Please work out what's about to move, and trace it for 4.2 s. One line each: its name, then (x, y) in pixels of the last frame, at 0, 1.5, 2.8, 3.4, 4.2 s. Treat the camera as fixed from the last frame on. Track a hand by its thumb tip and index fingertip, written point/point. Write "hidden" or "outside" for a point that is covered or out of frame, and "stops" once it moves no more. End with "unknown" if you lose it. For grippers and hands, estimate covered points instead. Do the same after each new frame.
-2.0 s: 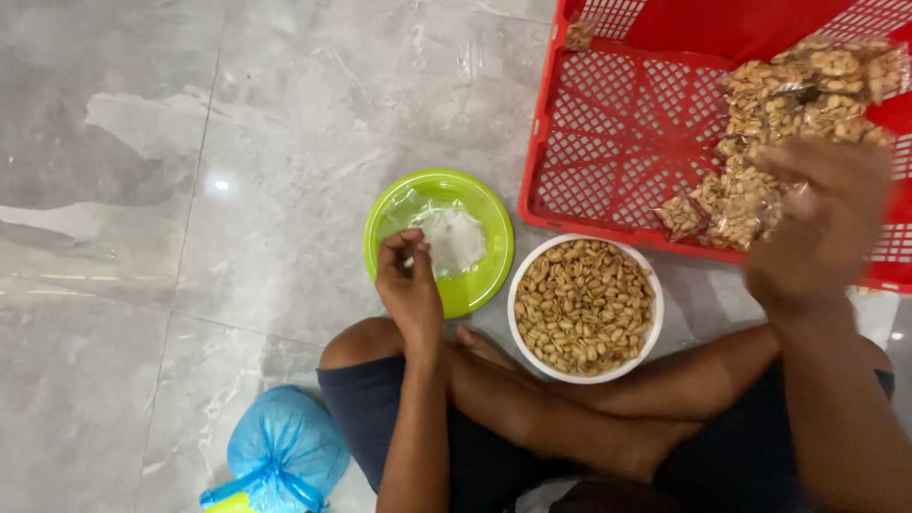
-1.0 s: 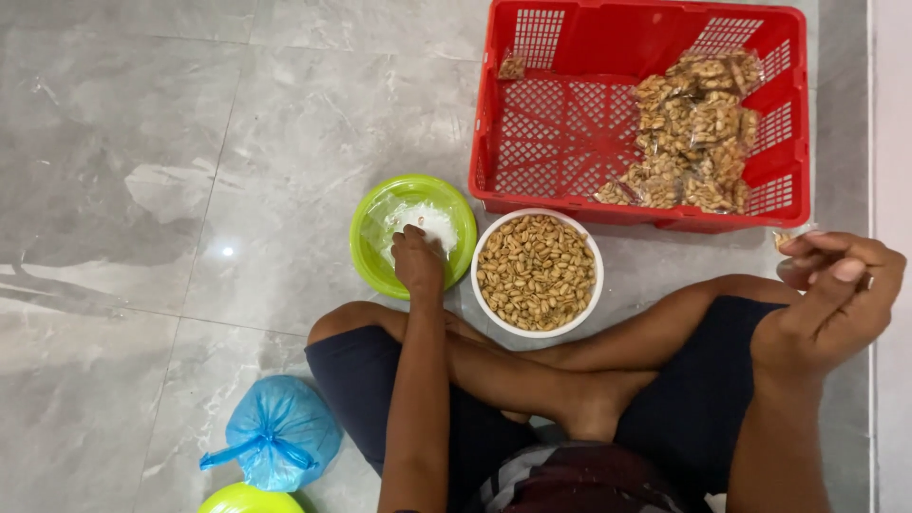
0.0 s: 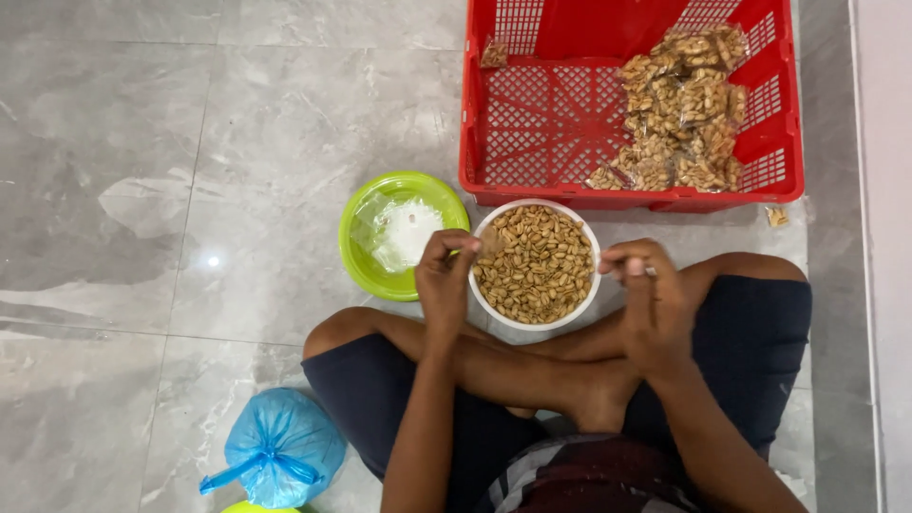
metal spoon: (644, 269) (630, 263) (628, 280) (620, 264) (611, 245)
small clear plastic bag: (482, 245) (537, 278) (540, 291) (544, 287) (514, 251)
left hand: (481, 242)/(476, 244) (547, 280)/(552, 254) (549, 309)/(565, 264) (549, 296)/(562, 256) (538, 269)/(525, 226)
right hand: (633, 257)/(599, 259) (548, 282)/(539, 281) (550, 315)/(547, 307) (562, 305)/(544, 271) (640, 242)/(621, 245)

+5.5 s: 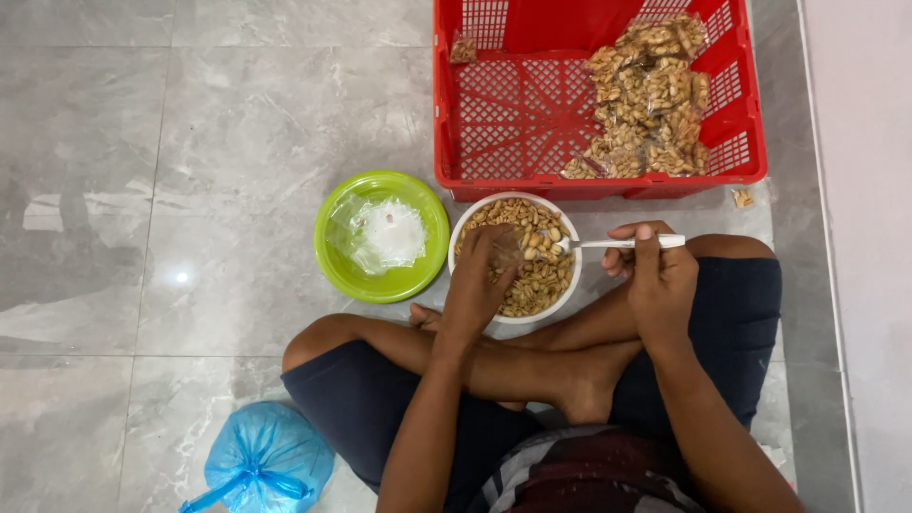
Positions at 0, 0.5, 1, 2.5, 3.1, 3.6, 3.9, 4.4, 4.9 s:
metal spoon: (616, 244) (564, 248) (561, 265) (572, 230) (582, 234) (581, 223) (572, 228) (551, 236) (604, 240)
small clear plastic bag: (503, 252) (514, 256) (516, 253) (523, 249) (526, 247) (520, 242) (522, 235) (517, 232) (498, 225)
left hand: (517, 267)/(512, 225) (536, 264)/(518, 223) (531, 266)/(521, 232) (532, 259)/(525, 239) (526, 255)/(523, 241) (538, 262)/(521, 218) (536, 261)/(517, 212) (511, 244)/(504, 213) (508, 246)/(488, 212)
right hand: (645, 225)/(610, 239) (565, 257)/(561, 244) (565, 271)/(559, 262) (577, 228)/(578, 226) (594, 227)/(589, 229) (594, 220)/(589, 222) (585, 230)/(580, 228) (564, 239)/(552, 233) (624, 222)/(621, 234)

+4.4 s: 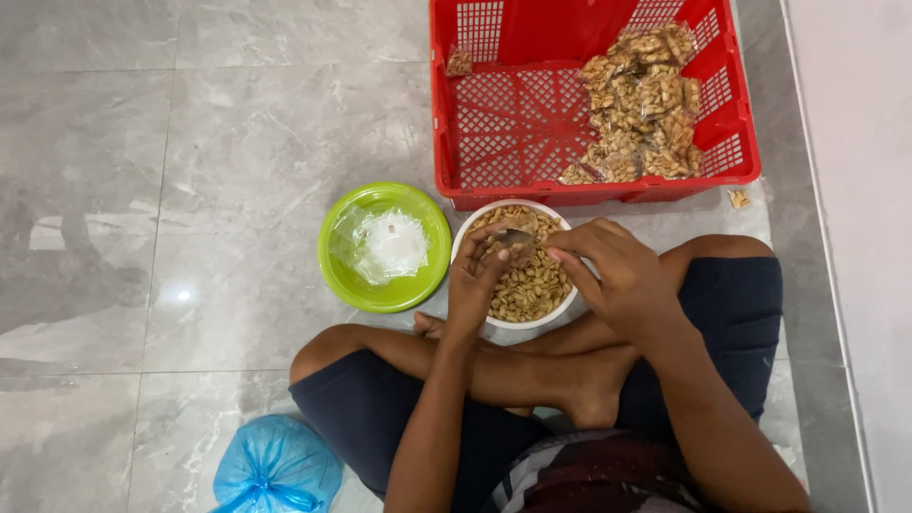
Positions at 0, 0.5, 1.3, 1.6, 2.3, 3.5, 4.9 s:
metal spoon: (544, 244) (597, 246) (623, 233) (609, 223) (621, 218) (563, 313) (571, 303)
small clear plastic bag: (512, 241) (493, 234) (502, 244) (513, 250) (507, 245) (527, 258) (530, 284)
left hand: (506, 253)/(498, 222) (503, 254)/(483, 222) (512, 264)/(495, 225) (524, 272)/(510, 231) (520, 267)/(502, 234) (528, 266)/(524, 254) (525, 267)/(530, 268)
right hand: (557, 247)/(546, 241) (617, 228)/(614, 240) (662, 212)/(641, 223) (649, 204)/(630, 215) (674, 196)/(647, 208) (534, 265)/(538, 265) (531, 270)/(537, 268)

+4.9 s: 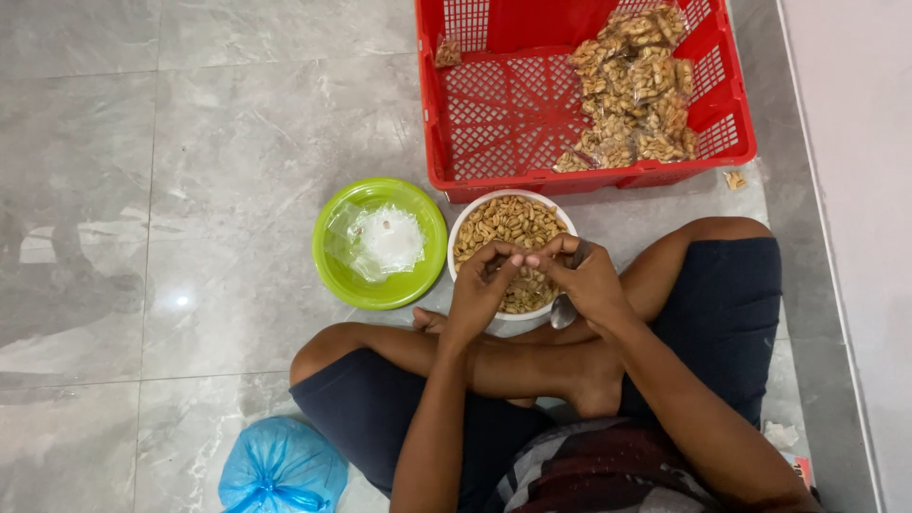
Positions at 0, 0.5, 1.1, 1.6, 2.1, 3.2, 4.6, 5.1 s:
metal spoon: (567, 292) (573, 287) (575, 286) (567, 292) (567, 293) (570, 245) (612, 209) (609, 280)
small clear plastic bag: (526, 275) (533, 274) (531, 267) (527, 261) (528, 271) (500, 242) (512, 248) (518, 256)
left hand: (520, 257)/(525, 258) (530, 265)/(531, 258) (521, 253)/(528, 248) (519, 254)/(522, 249) (530, 259)/(528, 245) (512, 257)/(503, 226) (521, 265)/(515, 237) (538, 271)/(524, 247)
right hand: (526, 261)/(532, 259) (532, 261)/(538, 244) (538, 252)/(547, 241) (534, 252)/(537, 252) (528, 259)/(531, 254) (599, 216)/(579, 231) (674, 186)/(634, 199) (615, 214)/(588, 234)

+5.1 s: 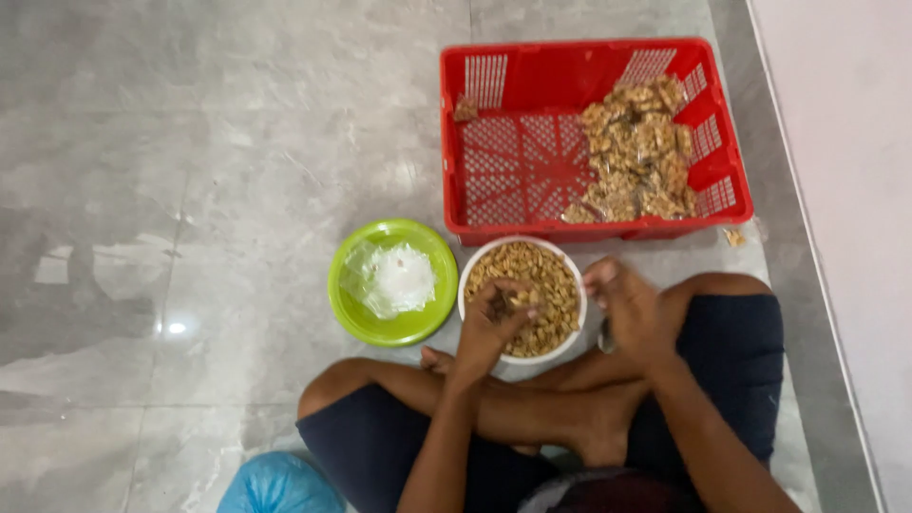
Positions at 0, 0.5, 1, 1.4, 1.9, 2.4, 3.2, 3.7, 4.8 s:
metal spoon: (607, 328) (572, 310) (566, 297) (555, 223) (546, 159) (524, 156) (509, 99) hidden (789, 351)
small clear plastic bag: (522, 301) (530, 318) (523, 309) (508, 315) (505, 122) (487, 123) (479, 111) (473, 119) (473, 119)
left hand: (540, 316)/(527, 292) (525, 304)/(530, 302) (510, 296)/(518, 303) (502, 314)/(497, 306) (397, 288)/(397, 271) (415, 290)/(413, 277) (428, 295)/(423, 279) (442, 289)/(446, 279) (391, 314)/(385, 295)
right hand: (613, 265)/(587, 283) (536, 310)/(531, 302) (527, 296)/(527, 298) (516, 301)/(512, 296) (515, 119)/(514, 120) (500, 115)/(497, 113) (497, 104)/(500, 86) (553, 107)/(542, 90) (777, 332)/(778, 334)

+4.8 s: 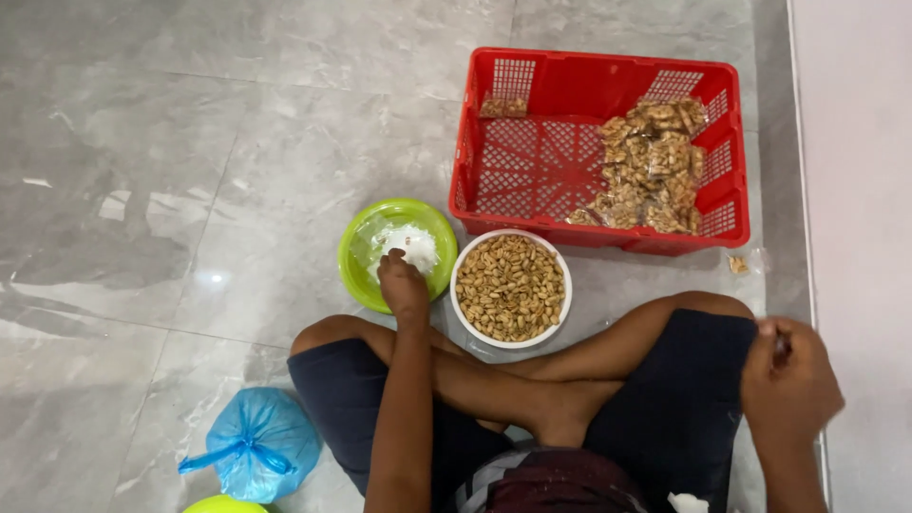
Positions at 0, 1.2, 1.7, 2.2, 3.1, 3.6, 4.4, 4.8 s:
metal spoon: (779, 346) hidden hidden hidden hidden (665, 294) (575, 263) (577, 277)
small clear plastic bag: hidden (419, 239) (419, 241) (411, 241) (466, 245) stops
left hand: (407, 273)/(404, 255) (411, 246)/(404, 243) (412, 242)/(417, 234) (416, 238)/(413, 262) (461, 245)/(456, 243) (479, 249)/(467, 247) (485, 242)/(473, 244) (486, 244)/(474, 244)
right hand: (771, 326)/(772, 329) (719, 477)/(737, 468) (735, 485)/(745, 469) (721, 459)/(735, 452) (740, 453)/(759, 449) (706, 297)/(697, 299) (597, 269)/(585, 270) (608, 275)/(590, 277)

